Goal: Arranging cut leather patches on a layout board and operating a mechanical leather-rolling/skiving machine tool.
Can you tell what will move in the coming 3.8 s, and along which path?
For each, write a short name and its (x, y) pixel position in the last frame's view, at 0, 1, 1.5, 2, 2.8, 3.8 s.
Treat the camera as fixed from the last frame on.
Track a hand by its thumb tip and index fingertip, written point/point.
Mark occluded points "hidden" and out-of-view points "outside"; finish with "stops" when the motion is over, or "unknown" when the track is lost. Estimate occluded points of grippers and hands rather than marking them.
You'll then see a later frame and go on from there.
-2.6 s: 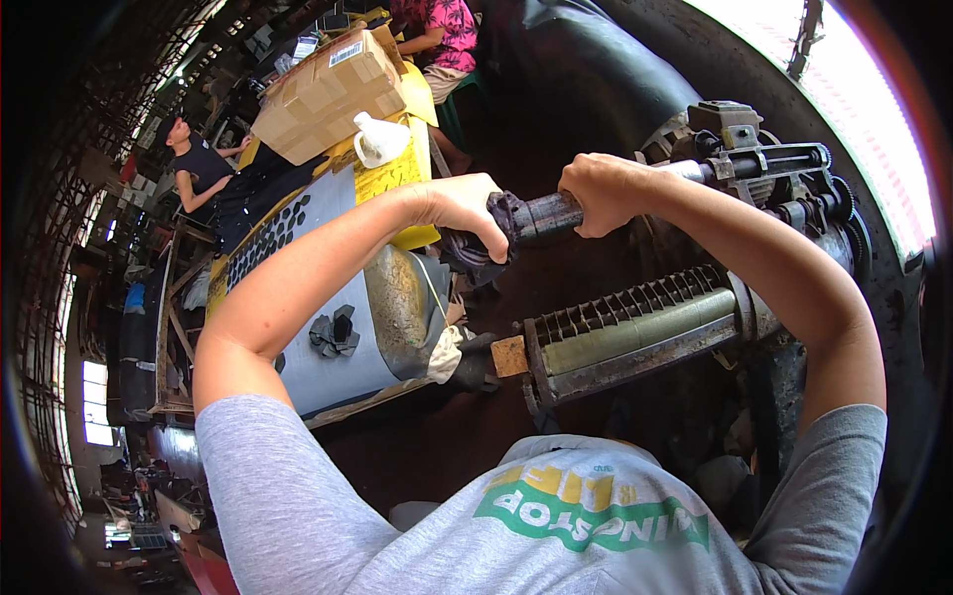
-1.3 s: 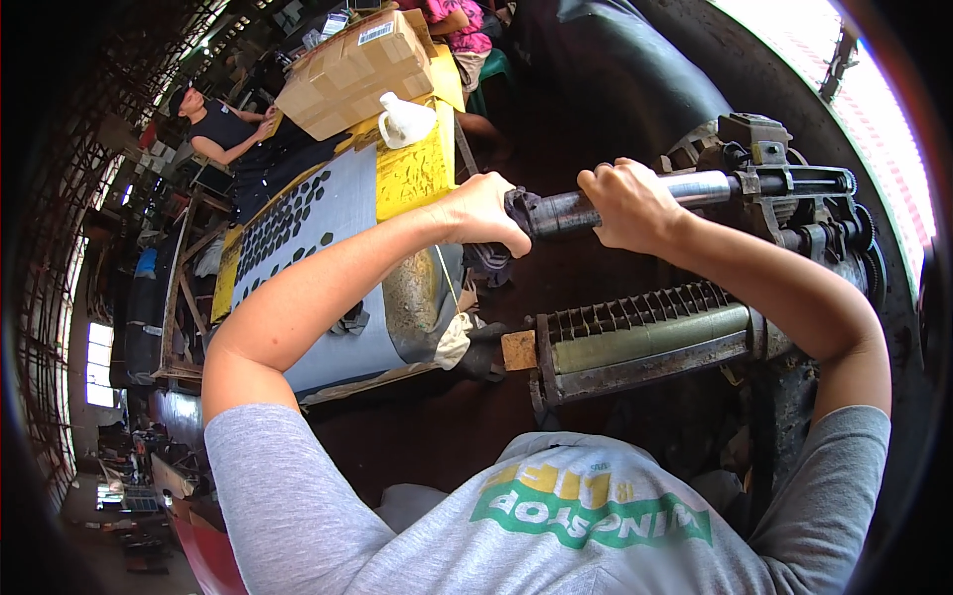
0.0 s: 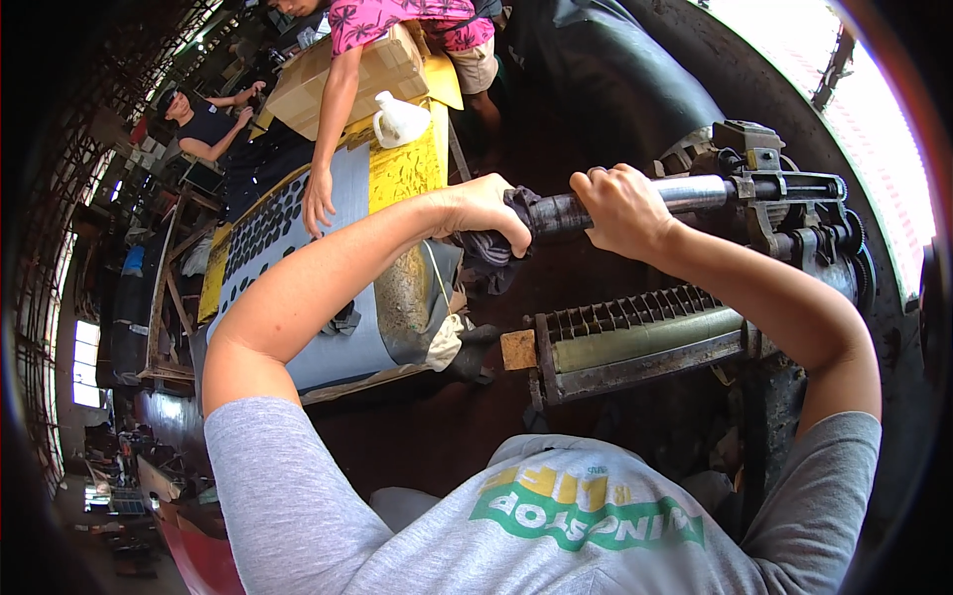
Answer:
dark cloth rag: (497, 241) (486, 245) (488, 234) (503, 238) (410, 273) (460, 221)
left hand: (518, 250)/(518, 237) (517, 246)/(517, 243) (504, 243)/(507, 236) (507, 257)/(503, 244) (352, 256)/(402, 236) (427, 147)/(449, 179)
right hand: (596, 217)/(592, 200) (598, 238)/(603, 219) (599, 216)/(594, 194) (601, 219)/(595, 191) (608, 219)/(599, 186) (620, 226)/(598, 174)

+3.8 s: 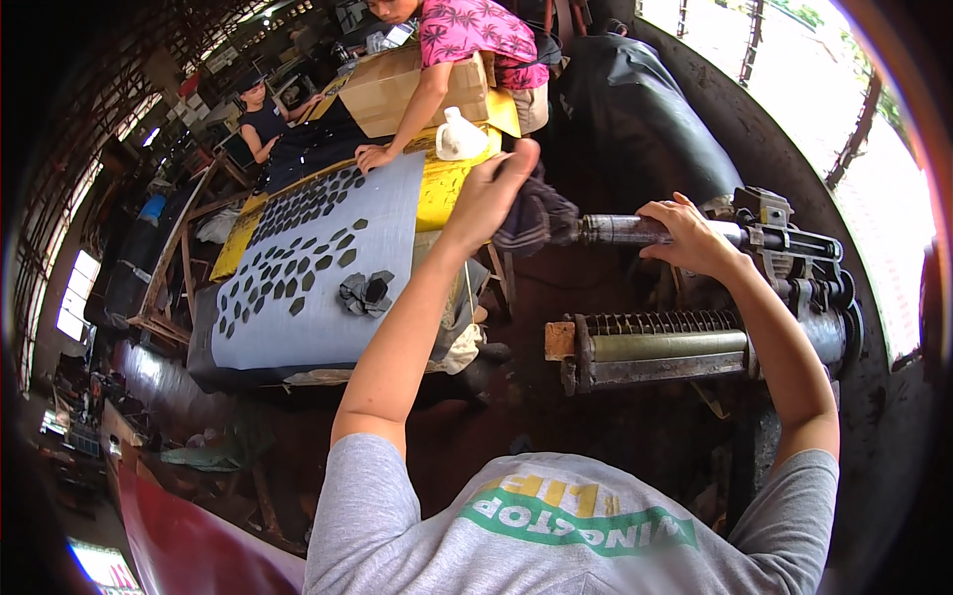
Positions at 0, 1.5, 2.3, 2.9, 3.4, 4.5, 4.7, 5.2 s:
dark cloth rag: (536, 216) (601, 225) (602, 231) (590, 225) (571, 228) (597, 225) stops
left hand: (530, 148)/(530, 182) (594, 263)/(602, 198) (583, 241)/(589, 210) (592, 254)/(589, 239) (627, 220)/(601, 228) (586, 252)/(590, 207) stops
right hand: (652, 255)/(641, 209) (646, 260)/(641, 225) (650, 252)/(644, 235) (647, 247)/(643, 228) (649, 247)/(644, 230) (652, 255)/(647, 246) (656, 262)/(657, 257) (652, 256)/(651, 251)

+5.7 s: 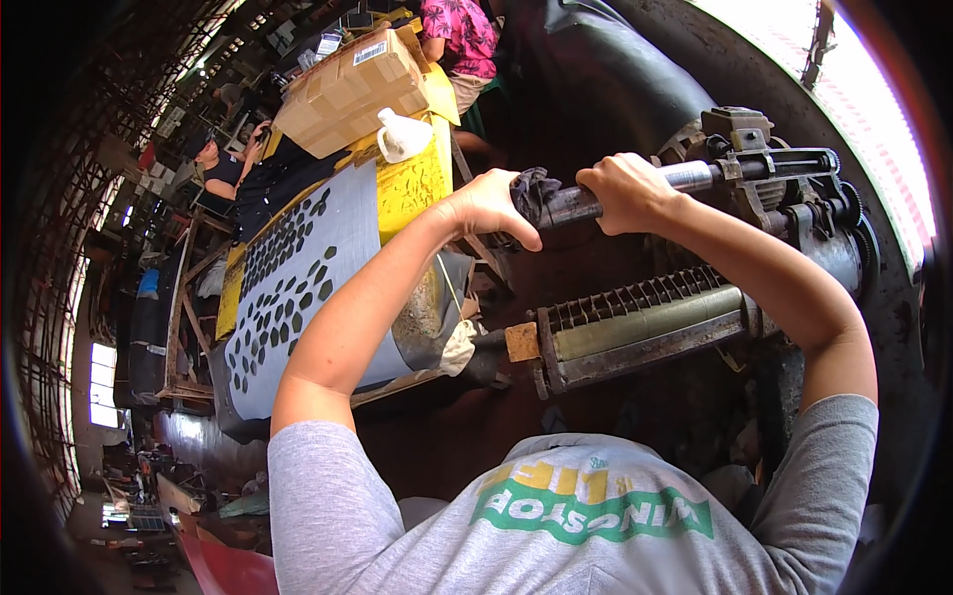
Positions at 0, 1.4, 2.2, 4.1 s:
dark cloth rag: (533, 196) (536, 195) (529, 196) (503, 237)
left hand: (533, 247)/(539, 210) (535, 243)/(538, 203) (536, 247)/(544, 216) (526, 231)/(556, 238)
right hand: (610, 214)/(600, 195) (597, 223)/(589, 190) (591, 219)/(582, 191) (594, 213)/(584, 191)

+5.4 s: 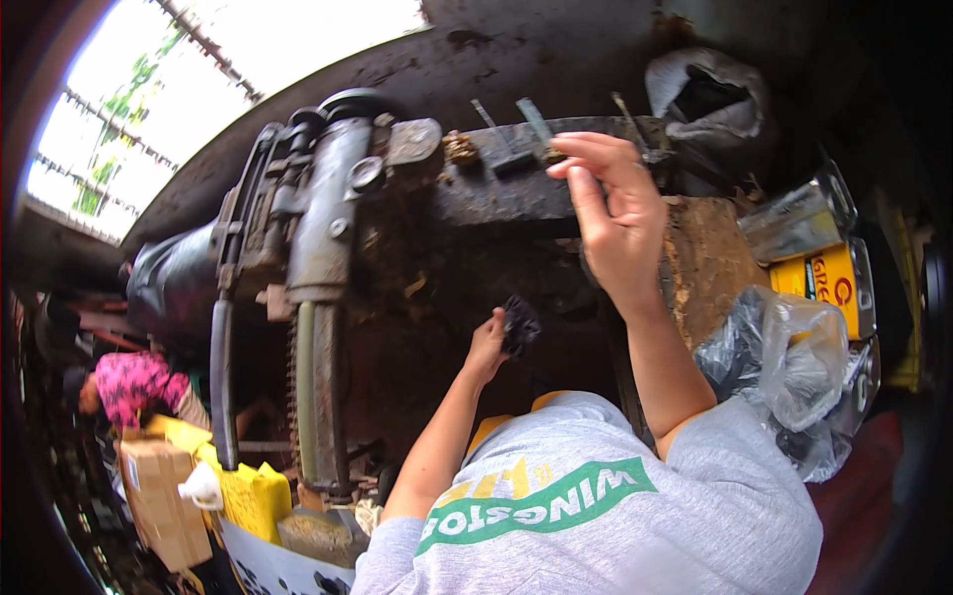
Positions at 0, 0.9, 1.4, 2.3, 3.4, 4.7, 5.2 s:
dark cloth rag: (520, 326) (693, 218) (732, 218) (695, 258) hidden hidden hidden
smooth steel machine roller: (222, 384) (222, 384) (222, 384) (222, 384) (244, 366) stops
left hand: (501, 309)/(519, 321) (665, 202)/(679, 214) (623, 201)/(640, 221) (438, 413)/(447, 416) (243, 488)/(229, 479) (254, 438)/(252, 442) (256, 439)/(256, 440)
right hand: (580, 173)/(563, 149) (667, 230)/(737, 199) (711, 225)/(762, 207) (454, 163)/(440, 152) (260, 350)/(255, 348) (249, 357)/(245, 358) (253, 356)/(248, 356)

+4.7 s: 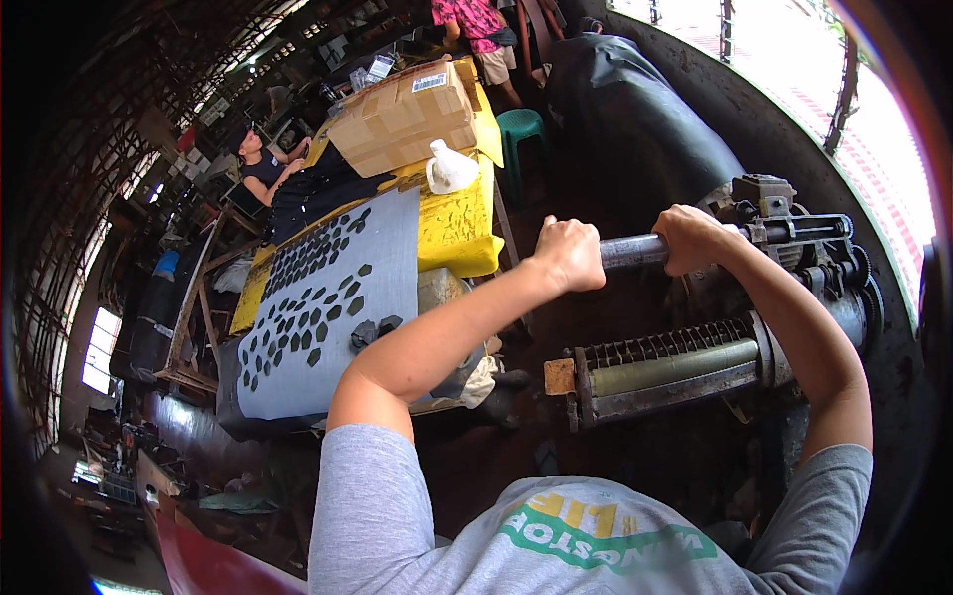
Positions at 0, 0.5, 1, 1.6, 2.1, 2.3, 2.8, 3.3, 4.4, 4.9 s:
left hand: (587, 271)/(578, 265) (589, 276)/(584, 273) (597, 275)/(589, 271) (596, 283)/(590, 272) (598, 266)/(603, 252) (607, 255)/(617, 243) (614, 288)/(616, 279) (595, 265)/(599, 254) (549, 266)/(555, 274) (609, 270)/(603, 234)

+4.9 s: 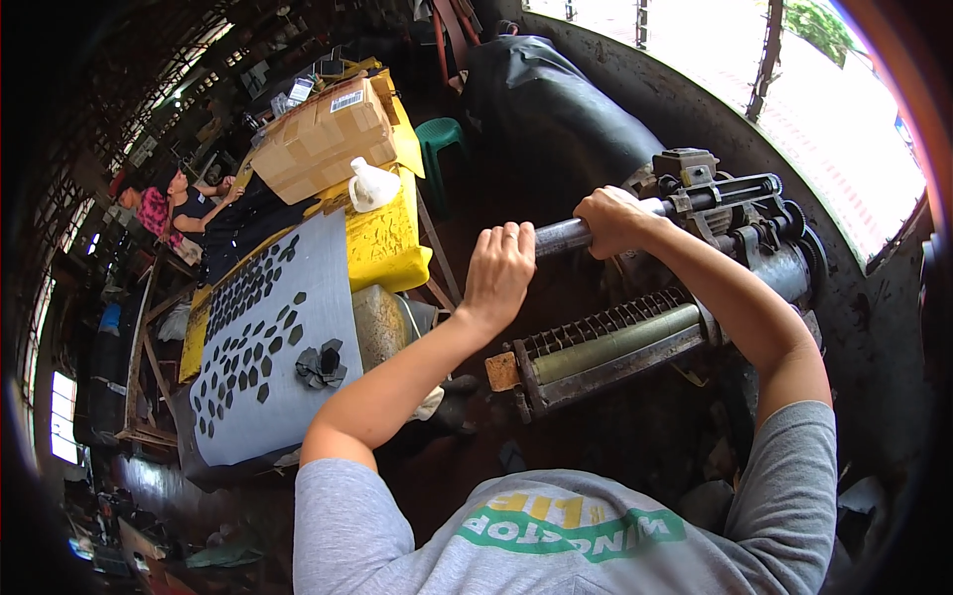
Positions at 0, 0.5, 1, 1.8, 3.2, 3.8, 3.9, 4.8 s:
left hand: (536, 261)/(526, 226) (518, 280)/(512, 271) (515, 257)/(501, 293) (520, 255)/(522, 241) (526, 254)/(527, 239) (550, 257)/(534, 273) (554, 239)/(531, 272) (537, 247)/(542, 225)

